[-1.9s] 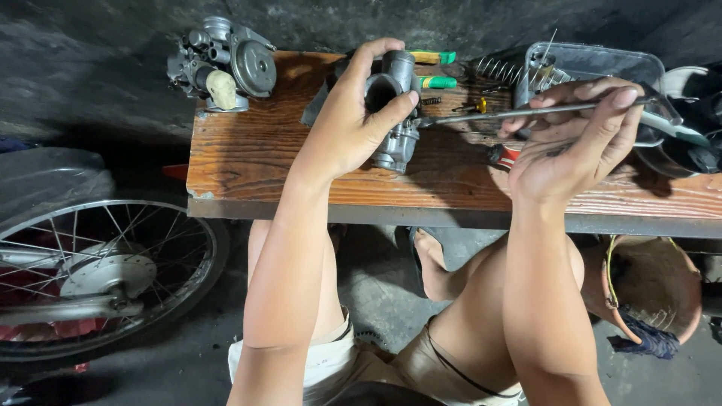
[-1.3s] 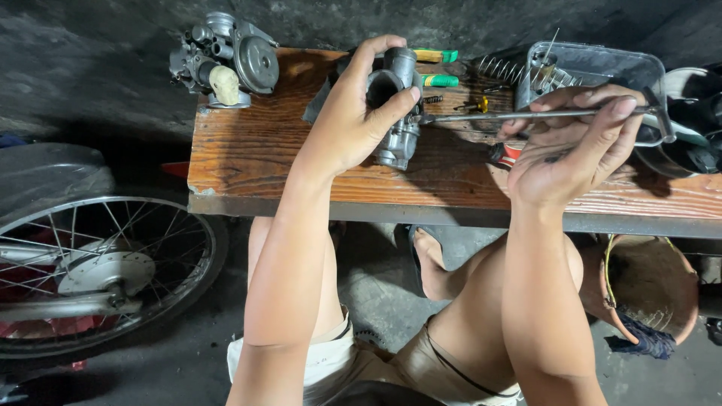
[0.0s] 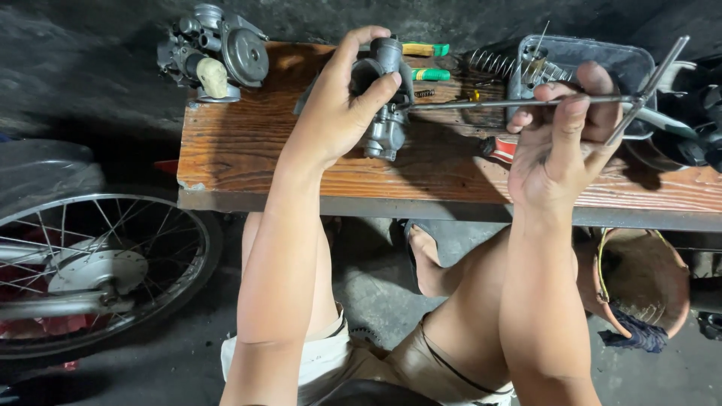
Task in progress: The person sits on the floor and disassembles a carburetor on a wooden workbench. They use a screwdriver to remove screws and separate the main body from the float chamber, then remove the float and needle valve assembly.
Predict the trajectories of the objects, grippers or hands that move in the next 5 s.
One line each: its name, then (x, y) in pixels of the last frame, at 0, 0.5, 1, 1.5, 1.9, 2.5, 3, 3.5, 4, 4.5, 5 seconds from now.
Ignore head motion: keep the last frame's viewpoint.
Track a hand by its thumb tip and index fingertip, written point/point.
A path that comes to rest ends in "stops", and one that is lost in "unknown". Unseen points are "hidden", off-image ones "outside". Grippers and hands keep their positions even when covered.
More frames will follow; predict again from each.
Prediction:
metal T-handle wrench: (541, 103) (553, 108) (552, 99) (553, 93) (559, 87) (560, 87) (561, 87) (577, 73) (541, 10) outside (467, 23)
left hand: (397, 86)/(388, 36) (402, 88)/(392, 37) (404, 88)/(392, 37) (403, 89)/(392, 37) (405, 88)/(394, 37) (407, 88)/(395, 37) (407, 88)/(394, 36) (404, 89)/(394, 35) (405, 100)/(394, 33) stops
right hand: (582, 106)/(594, 73) (574, 109)/(588, 103) (576, 105)/(574, 87) (571, 104)/(565, 70) (563, 103)/(565, 77) (564, 102)/(554, 68) (560, 99)/(551, 68) (600, 81)/(574, 54) (561, 14)/outside outside (490, 15)/(455, 17)

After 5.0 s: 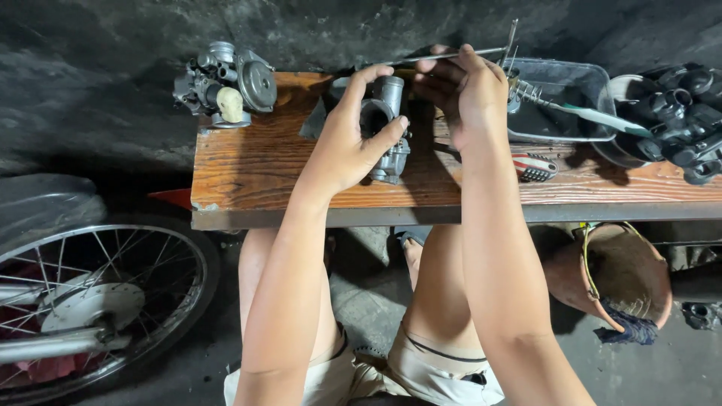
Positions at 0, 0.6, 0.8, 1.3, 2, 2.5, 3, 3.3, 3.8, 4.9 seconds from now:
silver carburetor with cylindrical slide tower: (386, 129) (381, 129) (387, 129) (393, 128) (404, 121) (394, 121) (394, 127) (396, 134) (385, 122) (369, 115)
left hand: (403, 126)/(389, 70) (404, 116)/(382, 68) (407, 116)/(385, 69) (411, 117)/(391, 73) (397, 116)/(394, 54) (401, 118)/(390, 55) (390, 145)/(421, 100) (384, 165)/(399, 95) (387, 149)/(387, 102) (381, 129)/(367, 89)
right hand: (472, 48)/(442, 50) (435, 96)/(424, 101) (415, 143)/(417, 139) (414, 147)/(416, 138) (436, 126)/(440, 117) (434, 123)/(439, 116) (444, 130)/(444, 111) (453, 122)/(452, 108) (430, 126)/(429, 112) (423, 131)/(420, 119)

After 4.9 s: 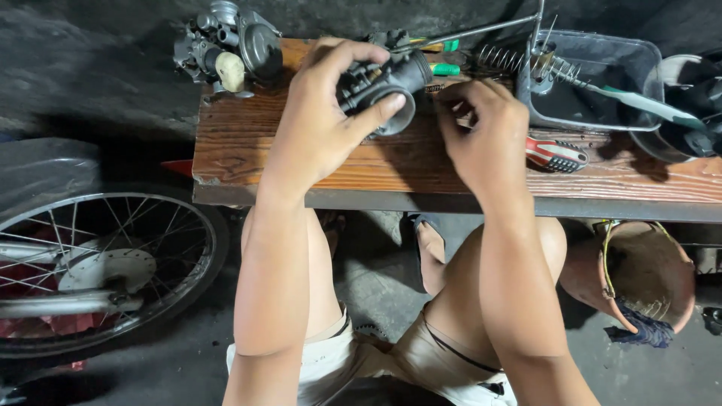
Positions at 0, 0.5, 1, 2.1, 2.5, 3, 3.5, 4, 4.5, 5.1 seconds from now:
silver carburetor with cylindrical slide tower: (381, 90) (403, 127) (419, 141) stops
small brass adjustment screw: hidden hidden (457, 94) (455, 109) (456, 115) (456, 112) (454, 115) (453, 118) (452, 110) hidden
left hand: (395, 109)/(382, 62) (401, 163)/(417, 92) (453, 135)/(447, 62) (448, 123)/(451, 107) (450, 132)/(449, 110) (447, 125)/(449, 108) (446, 128)/(448, 115) (446, 130)/(447, 120) (445, 124)/(443, 102) (416, 100)/(413, 80)
right hand: (442, 113)/(440, 99) (445, 114)/(438, 88) (460, 99)/(459, 92) (455, 122)/(474, 94) (464, 128)/(471, 113) (463, 124)/(471, 110) (454, 126)/(460, 116) (450, 129)/(457, 117) (459, 118)/(464, 105) (469, 111)/(464, 97)

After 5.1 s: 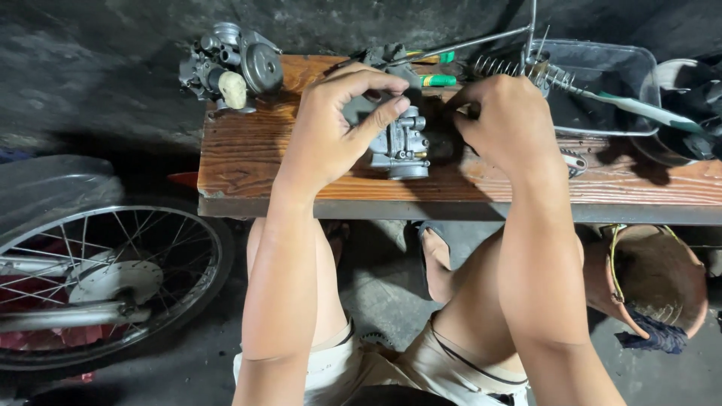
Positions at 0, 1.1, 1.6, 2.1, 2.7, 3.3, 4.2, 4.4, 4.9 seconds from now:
silver carburetor with cylindrical slide tower: (403, 143) (403, 143) (403, 143) (397, 137) (412, 132) (425, 110) (393, 119) (392, 117) (379, 105)
screwdriver with stars-and-stripes handle: (571, 164) (571, 164) (571, 164) (513, 146) (540, 145) (513, 103) (477, 96) (474, 95) (470, 91)
dark grey rag: (378, 81) (381, 86) (354, 60) (327, 53) stops
left hand: (408, 108)/(405, 89) (369, 73)/(366, 99) (374, 71)/(355, 59) (404, 173)/(402, 102) (399, 164)/(407, 91) (425, 148)/(401, 34) (413, 173)/(383, 78) (408, 166)/(365, 66) (394, 155)/(345, 55)
right hand: (463, 117)/(457, 103) (447, 169)/(438, 130) (444, 173)/(441, 129) (516, 162)/(526, 134) (534, 167)/(552, 131) (513, 118)/(505, 93) (484, 109)/(469, 97) (483, 104)/(468, 92) (479, 102)/(465, 93)

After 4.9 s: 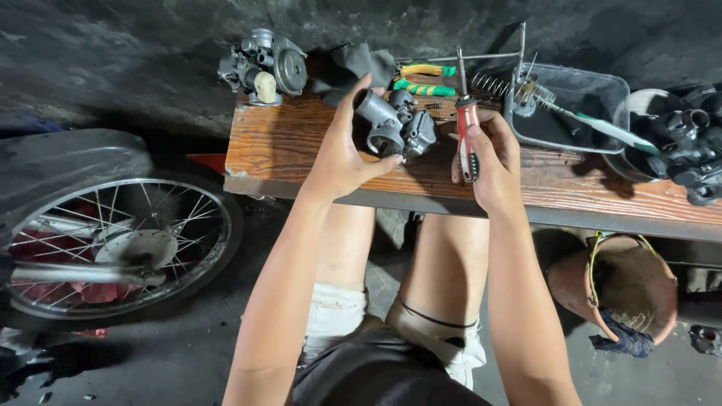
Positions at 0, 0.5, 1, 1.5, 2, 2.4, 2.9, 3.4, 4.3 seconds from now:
screwdriver with stars-and-stripes handle: (467, 118) (460, 119) (481, 147) (470, 160) (461, 158) (464, 157) (469, 154) stops
left hand: (402, 162)/(370, 77) (394, 156)/(373, 78) (395, 155)/(380, 104) (411, 154)/(410, 104) (412, 150)/(414, 111) (410, 150)/(413, 110) (413, 147)/(419, 107) stops
right hand: (477, 126)/(467, 117) (466, 132)/(462, 119) (495, 155)/(501, 142) (487, 170)/(495, 155) (478, 168)/(485, 153) (476, 176)/(485, 151) (481, 166)/(492, 146) (499, 151)/(490, 146) (518, 156)/(506, 126)

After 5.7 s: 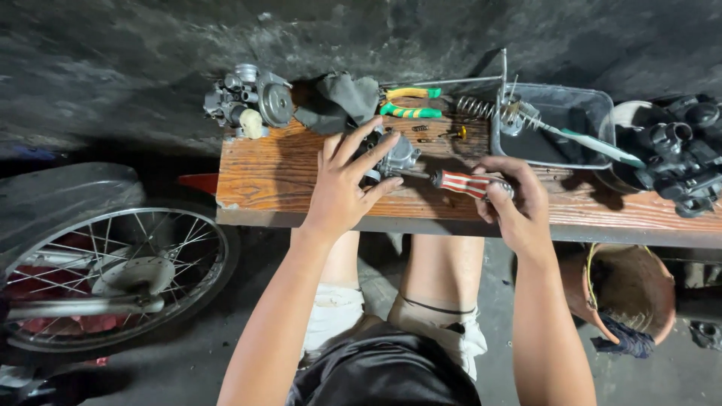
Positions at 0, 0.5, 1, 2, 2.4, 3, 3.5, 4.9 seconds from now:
silver carburetor with cylindrical slide tower: (390, 155) (391, 155) (392, 158) (389, 139) (391, 153) stops
left hand: (404, 179)/(402, 135) (404, 179)/(402, 136) (405, 180)/(402, 139) (401, 177)/(399, 136) (400, 180)/(398, 141) (401, 180)/(397, 141) (397, 179)/(394, 141) (394, 177)/(392, 169)
right hand: (494, 185)/(489, 160) (486, 190)/(490, 168) (470, 197)/(485, 170) (495, 182)/(494, 170) (492, 180)/(485, 164) (478, 191)/(484, 163) (480, 184)/(482, 163) (475, 194)/(488, 158)

